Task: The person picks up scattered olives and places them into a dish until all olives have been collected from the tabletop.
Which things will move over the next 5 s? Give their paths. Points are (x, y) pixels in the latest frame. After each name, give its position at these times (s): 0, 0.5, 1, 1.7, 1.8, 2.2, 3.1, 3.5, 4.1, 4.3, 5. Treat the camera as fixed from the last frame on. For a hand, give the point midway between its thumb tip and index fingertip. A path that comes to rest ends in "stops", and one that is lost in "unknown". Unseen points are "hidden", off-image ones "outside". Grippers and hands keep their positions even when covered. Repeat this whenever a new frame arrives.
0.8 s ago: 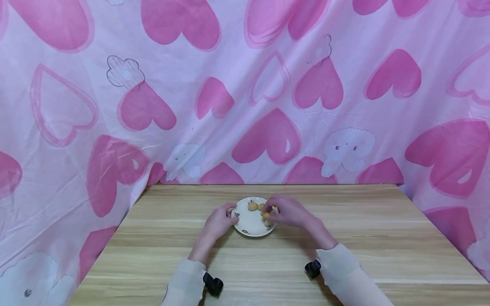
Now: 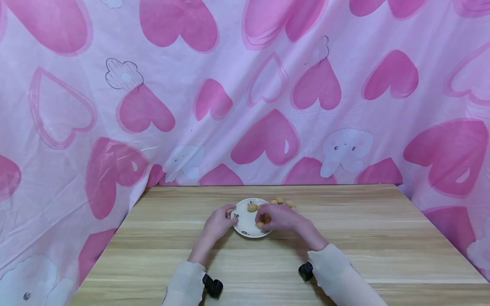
yellow-brown olive: (289, 203) hidden hidden hidden hidden (289, 204) (284, 200) (274, 202) (259, 212) (256, 214) (256, 217)
right hand: (259, 228) (263, 224) (275, 213) (285, 203) (286, 203) (289, 204) (284, 201) (273, 204) (258, 214) (254, 216) (255, 218)

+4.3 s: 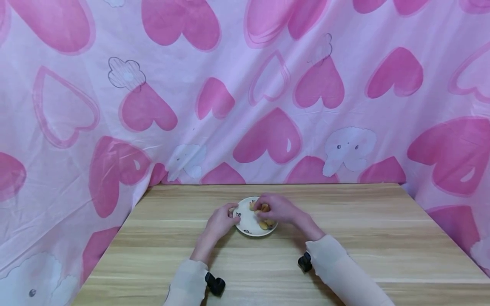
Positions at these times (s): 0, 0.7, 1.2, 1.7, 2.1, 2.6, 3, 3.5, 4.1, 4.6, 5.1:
yellow-brown olive: (277, 202) (277, 202) (277, 202) (276, 201) (276, 201) (276, 202) (275, 201) (269, 203) (262, 207) (257, 209) (257, 211)
right hand: (256, 215) (257, 217) (267, 208) (275, 202) (277, 203) (276, 203) (276, 202) (269, 205) (262, 210) (258, 211) (258, 210)

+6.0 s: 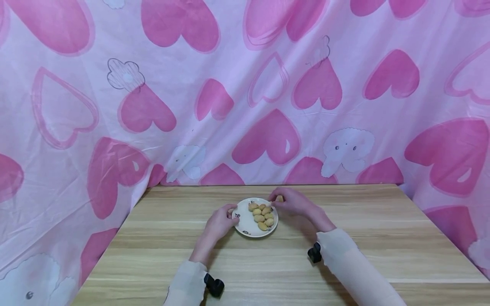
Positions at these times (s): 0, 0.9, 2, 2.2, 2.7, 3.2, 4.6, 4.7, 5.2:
yellow-brown olive: (279, 199) (281, 201) (278, 199) (274, 200) (263, 203) (255, 207) (246, 217) stops
right hand: (272, 204) (282, 201) (278, 201) (274, 201) (264, 204) (255, 209) (248, 213) (251, 212) (263, 209)

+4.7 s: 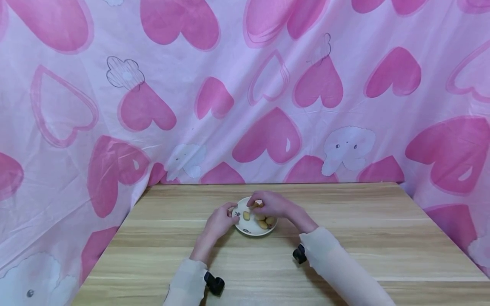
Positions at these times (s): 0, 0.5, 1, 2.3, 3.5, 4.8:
yellow-brown olive: hidden hidden hidden (293, 209) (288, 210) (270, 212)
right hand: (251, 211) (263, 208) (272, 207) (293, 210) (289, 213) (269, 214)

